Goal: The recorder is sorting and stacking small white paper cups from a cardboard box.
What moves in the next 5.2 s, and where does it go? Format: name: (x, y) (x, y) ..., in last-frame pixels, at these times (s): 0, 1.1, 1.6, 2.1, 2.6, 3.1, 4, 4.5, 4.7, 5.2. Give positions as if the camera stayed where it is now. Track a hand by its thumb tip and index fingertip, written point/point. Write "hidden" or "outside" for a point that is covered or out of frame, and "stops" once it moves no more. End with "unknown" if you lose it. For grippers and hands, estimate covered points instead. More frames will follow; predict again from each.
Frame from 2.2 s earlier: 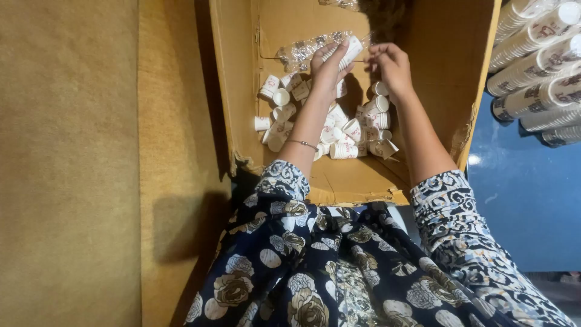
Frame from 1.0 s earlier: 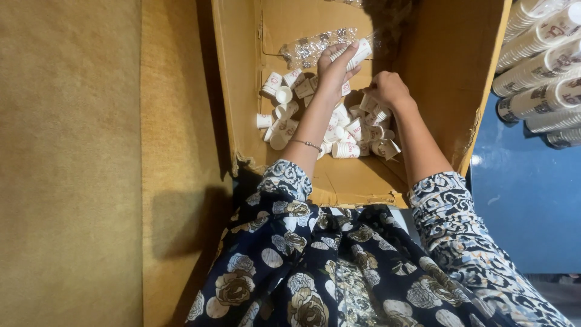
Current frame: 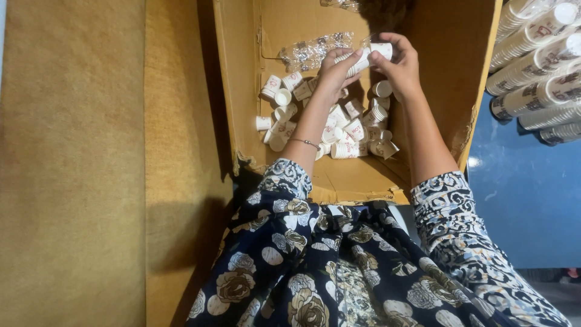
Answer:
small white paper cup: (382, 89) (382, 89) (382, 89) (370, 93) (360, 86) (361, 89) (363, 95) (377, 53) (373, 43) hidden
left hand: (360, 51)/(351, 51) (365, 51)/(355, 51) (358, 44)/(350, 44) (361, 46)/(352, 46) (361, 47)/(353, 49) (364, 48)/(355, 49) (363, 47)/(354, 49) (361, 46)/(351, 48) (356, 44)/(349, 45) (350, 41)/(342, 44)
right hand: (369, 57)/(379, 38) (387, 54)/(390, 59) (394, 49)/(390, 43) (378, 85)/(378, 81) (367, 89)/(372, 82) (355, 106)/(352, 89) (369, 90)/(372, 81) (383, 55)/(384, 56) (382, 51)/(382, 51) (383, 53)/(379, 46)

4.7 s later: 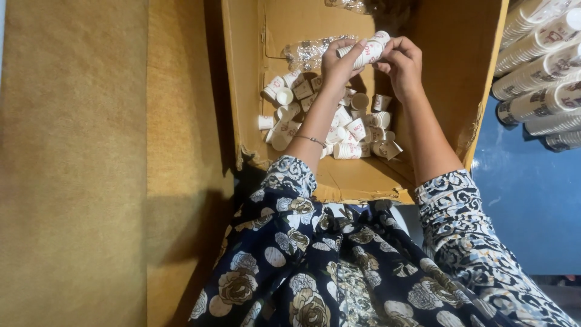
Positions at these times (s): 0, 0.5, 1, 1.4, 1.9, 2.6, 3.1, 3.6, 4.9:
stack of white paper cups: (360, 54) (357, 49) (361, 50) (363, 51) (363, 55) (359, 47) (362, 43) (366, 45) (377, 29)
small white paper cup: (360, 102) (360, 102) (361, 100) (358, 104) (379, 62) hidden hidden hidden hidden
small white paper cup: hidden hidden hidden hidden (355, 102) (355, 102) (358, 101) (385, 50) hidden
left hand: (363, 42)/(354, 43) (356, 39)/(348, 42) (361, 39)/(351, 41) (365, 40)/(354, 42) (366, 44)/(356, 43) (366, 43)/(352, 38) (370, 38)/(356, 33) (371, 40)/(361, 35) (385, 28)/(374, 18)
right hand: (388, 50)/(388, 49) (390, 52)/(385, 44) (366, 97)/(367, 90) (364, 100)/(365, 89) (383, 58)/(387, 65) (405, 44)/(407, 30) (362, 99)/(361, 94) (388, 47)/(388, 53) (331, 114)/(325, 97)

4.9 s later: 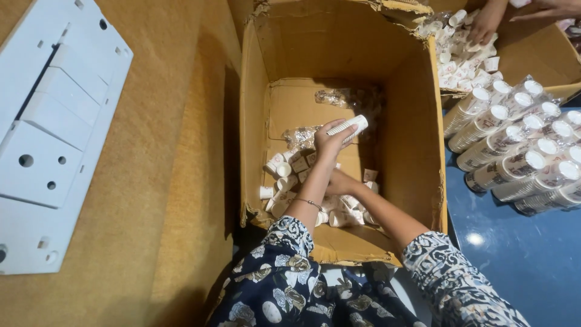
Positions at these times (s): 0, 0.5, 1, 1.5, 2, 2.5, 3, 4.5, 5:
stack of white paper cups: (349, 128) (350, 134) (349, 134) (346, 138) (346, 138) (343, 134) (346, 139) (344, 136) (355, 154)
small white paper cup: hidden hidden (349, 162) (364, 142) (360, 133) hidden hidden hidden hidden
small white paper cup: hidden hidden hidden hidden hidden hidden (346, 179) (372, 136) (375, 140)
left hand: (354, 127)/(346, 120) (356, 134)/(348, 126) (354, 132)/(346, 126) (352, 137)/(344, 129) (352, 138)/(343, 130) (348, 135)/(340, 126) (352, 140)/(343, 132) (350, 135)/(345, 128) (366, 147)/(363, 150)
right hand: (319, 193)/(313, 178) (331, 201)/(332, 175) (353, 157)/(353, 149) (370, 137)/(375, 144) (369, 138)/(368, 135) (341, 173)/(343, 160) (347, 182)/(342, 178) (364, 133)/(375, 116) (363, 132)/(366, 133)

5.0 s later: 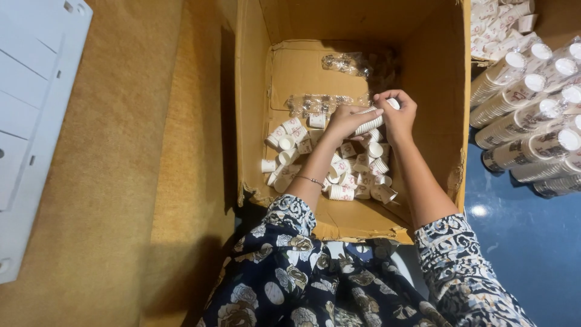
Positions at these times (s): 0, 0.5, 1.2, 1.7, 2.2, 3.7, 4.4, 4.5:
stack of white paper cups: (368, 121) (365, 111) (365, 112) (360, 109) (364, 109) stops
small white paper cup: hidden hidden hidden (372, 113) (384, 103) hidden hidden hidden
small white paper cup: hidden hidden hidden hidden (376, 153) (368, 149) (362, 145) (364, 139)
left hand: (380, 113)/(376, 117) (369, 105)/(365, 112) (368, 107)/(366, 109) (363, 104)/(360, 109) (369, 103)/(367, 105) stops
right hand: (378, 96)/(381, 96) (367, 114)/(367, 113) (365, 131)/(368, 119) (364, 120)/(372, 108) (392, 90)/(407, 75) (371, 146)/(367, 141) (369, 140)/(369, 134) (368, 136)/(371, 128)

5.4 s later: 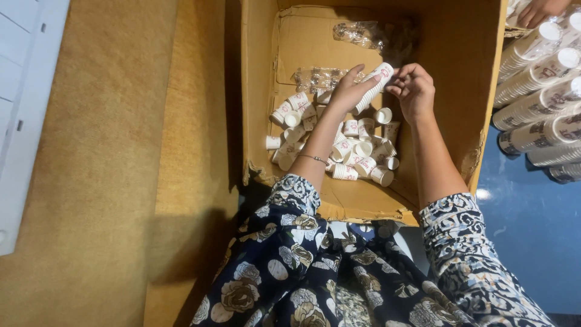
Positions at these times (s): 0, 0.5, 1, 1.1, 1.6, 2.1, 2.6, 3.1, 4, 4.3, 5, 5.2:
stack of white paper cups: (373, 87) (375, 88) (373, 91) (372, 89) (370, 91) (377, 90) (375, 78) (374, 76) (375, 73) (380, 76) (380, 77) (374, 61)
small white paper cup: (384, 115) (372, 123) (382, 102) (382, 97) (391, 89) (398, 67) hidden hidden hidden hidden hidden hidden
small white paper cup: hidden hidden hidden hidden (385, 124) (385, 124) (380, 115) (389, 84) (389, 53) hidden hidden hidden
left hand: (379, 77)/(361, 67) (382, 80)/(373, 74) (378, 83)/(369, 77) (377, 82)/(369, 76) (377, 82)/(370, 79) (382, 81)/(377, 79) (383, 69)/(373, 68) (381, 67)/(374, 67) (383, 63)/(373, 62) (387, 67)/(377, 64) (382, 63)/(382, 70) (362, 43)/(387, 48)
right hand: (409, 82)/(404, 74) (378, 121)/(379, 115) (372, 106)/(381, 99) (377, 99)/(385, 95) (398, 86)/(405, 86) (406, 77)/(407, 73) (387, 107)/(385, 98) (386, 95)/(391, 75) (376, 86)/(371, 85) (373, 127)/(370, 124) (373, 124)/(369, 120) (371, 128)/(369, 122)

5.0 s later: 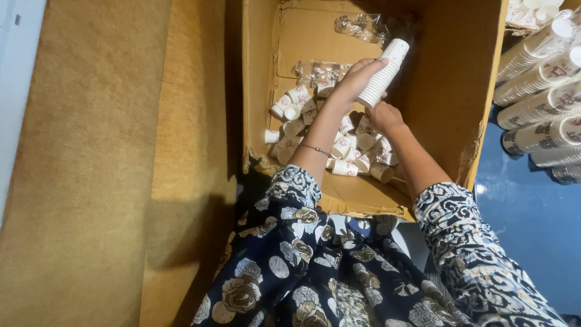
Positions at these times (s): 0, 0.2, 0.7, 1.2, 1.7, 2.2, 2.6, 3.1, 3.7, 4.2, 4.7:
stack of white paper cups: (383, 73) (379, 56) (377, 59) (380, 67) (387, 79) (384, 61) (385, 65) (382, 67) (385, 80) (380, 60) (383, 68)
small white paper cup: (366, 124) (365, 125) (370, 110) (421, 52) (416, 47) (399, 33) (400, 39) (398, 41) hidden hidden hidden
small white paper cup: hidden hidden hidden hidden (344, 125) (344, 125) (345, 125) (345, 118) (419, 42) (399, 32) (401, 42)
small white paper cup: hidden hidden hidden hidden hidden hidden hidden hidden (359, 144) (359, 144) (357, 129)
left hand: (386, 59)/(385, 66) (367, 38)/(392, 43) (368, 37)/(389, 46) (381, 45)/(393, 56) (397, 61)/(399, 70) (383, 42)/(391, 43) (387, 47)/(393, 49) (383, 50)/(388, 55) (394, 61)/(395, 69) (384, 42)/(389, 47) (389, 50)/(391, 58)
right hand: (374, 120)/(370, 117) (372, 125)/(370, 119) (377, 103)/(381, 89) (404, 64)/(412, 41) (425, 47)/(404, 44) (373, 83)/(372, 70) (343, 134)/(348, 130) (343, 121)/(342, 113) (429, 45)/(430, 30) (367, 96)/(364, 87) (361, 133)/(362, 123)

